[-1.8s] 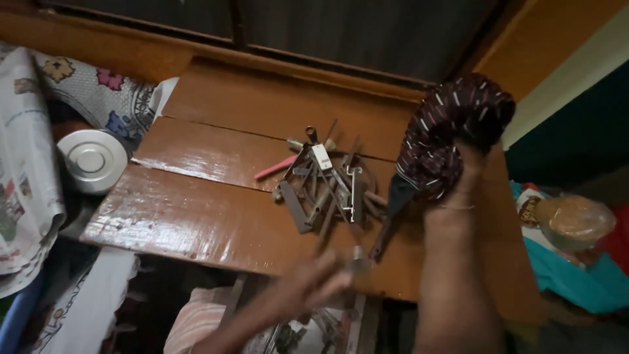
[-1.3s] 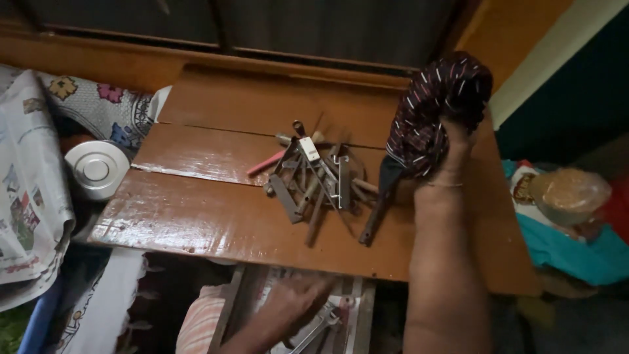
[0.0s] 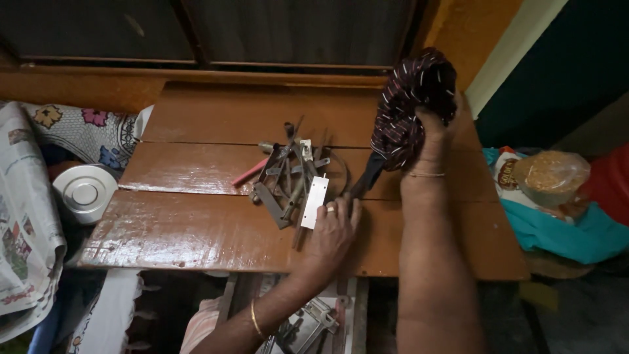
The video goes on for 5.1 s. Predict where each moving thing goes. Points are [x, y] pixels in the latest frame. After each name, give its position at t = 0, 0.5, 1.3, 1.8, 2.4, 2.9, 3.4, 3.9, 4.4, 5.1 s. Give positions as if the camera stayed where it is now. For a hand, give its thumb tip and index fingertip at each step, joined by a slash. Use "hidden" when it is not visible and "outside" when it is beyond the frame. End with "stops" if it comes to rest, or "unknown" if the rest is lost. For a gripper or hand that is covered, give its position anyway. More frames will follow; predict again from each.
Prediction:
maroon patterned cloth: [411, 104] [408, 105] [415, 104] [307, 169] [376, 120] [373, 129] [365, 134] [360, 132] stops
long metal pipe with small tools: [350, 200] [362, 200] [337, 192] [278, 132] [342, 310] [318, 310] [268, 300] stops
thin file bunched with metal tools: [283, 155] [283, 155] [283, 155] [283, 155] [283, 155] [283, 155] [283, 155] [283, 155] [282, 165] [237, 167]
left hand: [340, 221]/[353, 196] [348, 224]/[360, 192] [317, 218]/[315, 196] [294, 159]/[298, 145] [310, 324]/[314, 315] [295, 325]/[301, 307] [266, 200]/[248, 178] [258, 174]/[257, 169] [279, 183]/[265, 172] [233, 166]/[241, 168]
right hand: [415, 110]/[443, 82] [412, 111]/[443, 85] [423, 109]/[425, 86] [328, 181]/[321, 151] [386, 112]/[400, 85] [381, 120]/[394, 95] [372, 129]/[380, 101] [368, 131]/[373, 105] stops

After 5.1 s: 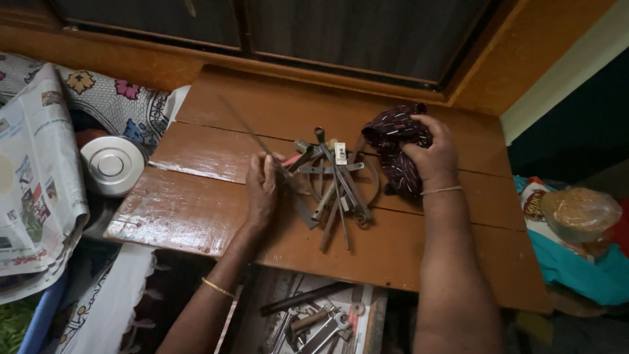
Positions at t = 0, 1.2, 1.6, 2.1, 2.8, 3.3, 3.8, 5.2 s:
maroon patterned cloth: [395, 143] [391, 154] [392, 155] [391, 152] [389, 151] [390, 150] [384, 141] [408, 140]
thin file bunched with metal tools: [272, 159] [299, 156] [300, 156] [287, 154] [275, 151] [278, 152] [302, 150] [298, 147]
left hand: [269, 157]/[275, 161] [292, 174]/[288, 168] [292, 177]/[288, 167] [285, 172]/[282, 171] [277, 164]/[270, 163] [278, 165]/[273, 165] [299, 172]/[300, 162] [297, 162]/[296, 159]
right hand: [405, 145]/[414, 118] [397, 155]/[404, 129] [397, 155]/[403, 131] [396, 154]/[402, 129] [395, 153]/[400, 128] [395, 153]/[399, 127] [390, 151]/[398, 121] [400, 157]/[414, 145]

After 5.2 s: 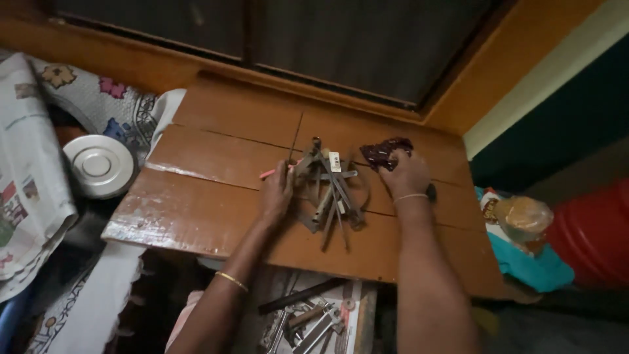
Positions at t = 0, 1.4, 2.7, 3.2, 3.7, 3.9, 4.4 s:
thin file bunched with metal tools: [293, 155] [285, 170] [267, 343] [267, 343] [267, 343] [267, 343] hidden
flat grey metal strip: [308, 220] hidden [303, 222] [272, 200] [282, 165] [273, 165] [273, 145]
pink-handled paintbrush: [294, 164] [294, 164] [294, 164] [294, 164] [297, 164] [279, 154] [273, 126]
left hand: [292, 168]/[290, 166] [289, 181]/[292, 177] [290, 226]/[294, 202] [261, 205]/[258, 204] [288, 174]/[271, 169] [274, 172]/[259, 167] [280, 145]/[281, 144]
right hand: [380, 168]/[392, 159] [382, 162]/[394, 140] [381, 162]/[396, 139] [382, 163]/[397, 139] [385, 162]/[400, 139] stops

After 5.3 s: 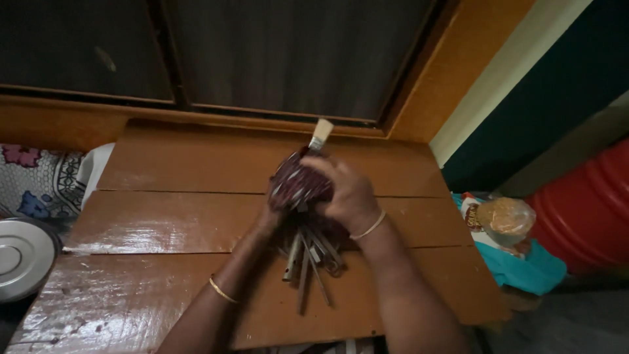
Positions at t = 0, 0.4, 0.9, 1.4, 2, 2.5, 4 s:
maroon patterned cloth: [303, 182] [324, 169] [356, 153] [293, 193] [290, 205] [311, 188] [327, 165]
pink-handled paintbrush: [314, 147] [315, 139] [314, 159] [297, 147] [295, 154] [302, 152] [318, 135]
left hand: [298, 186]/[302, 172] [305, 183]/[309, 173] [305, 182]/[306, 186] [288, 184]/[299, 174] [307, 202]/[307, 179] [295, 181]/[306, 177] [304, 180]/[309, 185]
right hand: [316, 197]/[313, 159] [317, 181]/[336, 147] [351, 160]/[373, 128] [294, 198]/[294, 171] [288, 220]/[286, 189] [307, 199]/[313, 164] [326, 179]/[341, 143]

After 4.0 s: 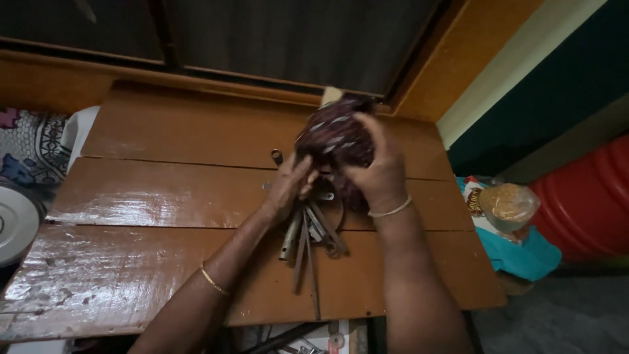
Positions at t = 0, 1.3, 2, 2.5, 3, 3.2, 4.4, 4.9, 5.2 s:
maroon patterned cloth: [337, 138] [319, 174] [307, 178] [366, 146] [362, 147] [362, 147] [357, 148] stops
pink-handled paintbrush: [327, 103] [293, 128] [301, 125] [336, 269] [298, 352] outside stops
ring spanner bunched with metal strip and rod: hidden hidden hidden [299, 198] [299, 198] [299, 198] [291, 196] [294, 195] [288, 186]
left hand: [309, 153]/[314, 159] [315, 166]/[312, 148] [307, 161]/[308, 147] [318, 300]/[323, 274] outside/[284, 352] [301, 310]/[294, 276] [294, 186]/[283, 161] [289, 192]/[287, 180] [284, 186]/[282, 177]
right hand: [334, 154]/[355, 114] [317, 209]/[322, 147] [319, 205]/[317, 151] [365, 145]/[389, 122] [365, 145]/[384, 123] [366, 146]/[384, 124] [357, 150]/[378, 123] stops

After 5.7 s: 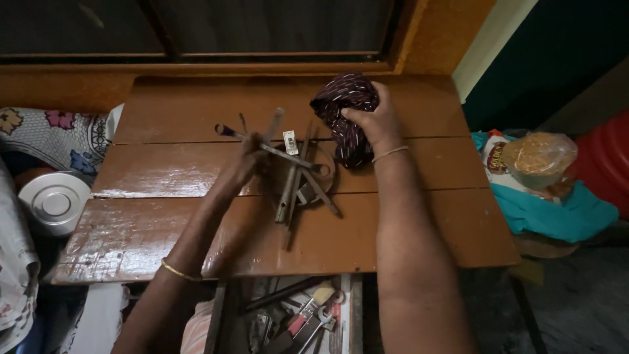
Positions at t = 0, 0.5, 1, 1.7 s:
ring spanner bunched with metal strip and rod: [265, 148] [244, 142] [273, 132] [284, 152]
left hand: [264, 149]/[265, 150] [253, 134]/[240, 119] [300, 137]/[274, 99] [279, 175]/[295, 140]

